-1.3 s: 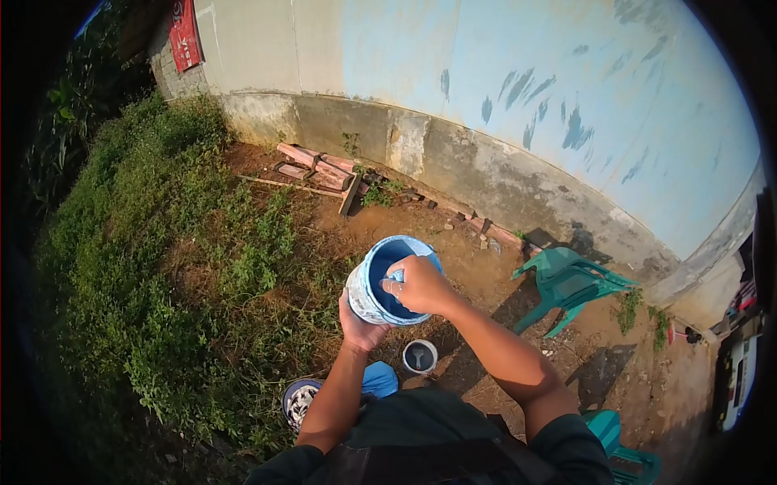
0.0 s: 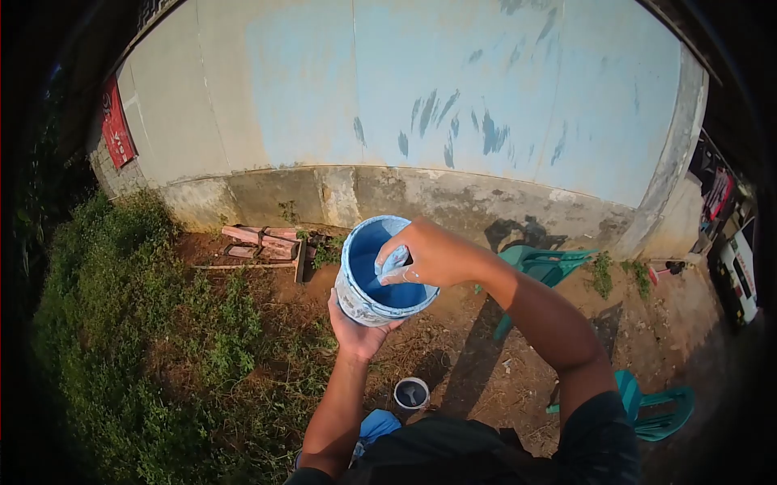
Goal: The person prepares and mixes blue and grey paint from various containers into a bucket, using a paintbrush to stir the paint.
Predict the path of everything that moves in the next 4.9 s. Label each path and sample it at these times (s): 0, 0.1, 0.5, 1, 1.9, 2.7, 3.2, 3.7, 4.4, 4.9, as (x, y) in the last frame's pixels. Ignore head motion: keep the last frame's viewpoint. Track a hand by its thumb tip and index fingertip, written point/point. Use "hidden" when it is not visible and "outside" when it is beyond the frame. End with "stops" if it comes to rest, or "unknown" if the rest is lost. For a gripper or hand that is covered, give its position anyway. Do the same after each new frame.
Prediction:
white bucket of blue paint: (382, 274) (391, 266) (417, 259) (392, 299) (342, 353) (331, 347) (328, 343) (326, 342) (336, 335) (318, 339)
blue-coated paintbrush: (392, 263) (394, 252) (423, 249) (405, 293) (352, 362) (339, 358) (324, 333) (330, 337) (324, 337) (322, 301)
left hand: (335, 288)/(373, 271) (344, 279)/(387, 263) (367, 267)/(410, 254) (342, 310)/(373, 290) (304, 371)/(326, 347) (296, 370)/(317, 345) (297, 369)/(321, 344) (290, 369)/(312, 341) (302, 361)/(325, 335) (290, 368)/(315, 337)
right hand: (387, 283)/(385, 264) (395, 268)/(390, 251) (433, 264)/(426, 248) (402, 304)/(405, 290) (358, 370)/(349, 365) (346, 368)/(333, 364) (331, 341)/(319, 333) (333, 352)/(325, 340) (332, 344)/(318, 338) (335, 291)/(334, 286)

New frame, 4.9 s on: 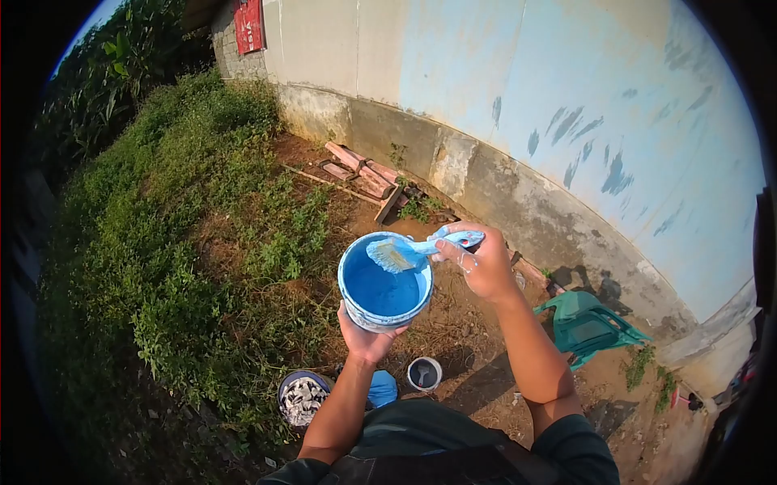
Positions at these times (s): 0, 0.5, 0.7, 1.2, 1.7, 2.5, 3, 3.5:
white bucket of blue paint: (385, 283) (386, 289) (391, 299) (394, 305) hidden hidden hidden (396, 359)
blue-coated paintbrush: (419, 249) (398, 279) (386, 293) (411, 274) hidden hidden hidden (396, 368)
grey paint bucket with brush: (424, 373) (424, 373) (424, 373) (424, 373) (424, 373) (424, 372) (435, 367) (473, 314)
left hand: (344, 296)/(383, 279) (339, 301)/(374, 283) (343, 304)/(374, 289) (352, 309)/(382, 296) unknown
right hand: (437, 245)/(437, 240) (394, 289)/(397, 275) (383, 305)/(379, 290) (410, 282)/(415, 263) (420, 315)/(421, 307) (430, 382)/(443, 382) (447, 371)/(455, 366) (501, 316)/(509, 299)

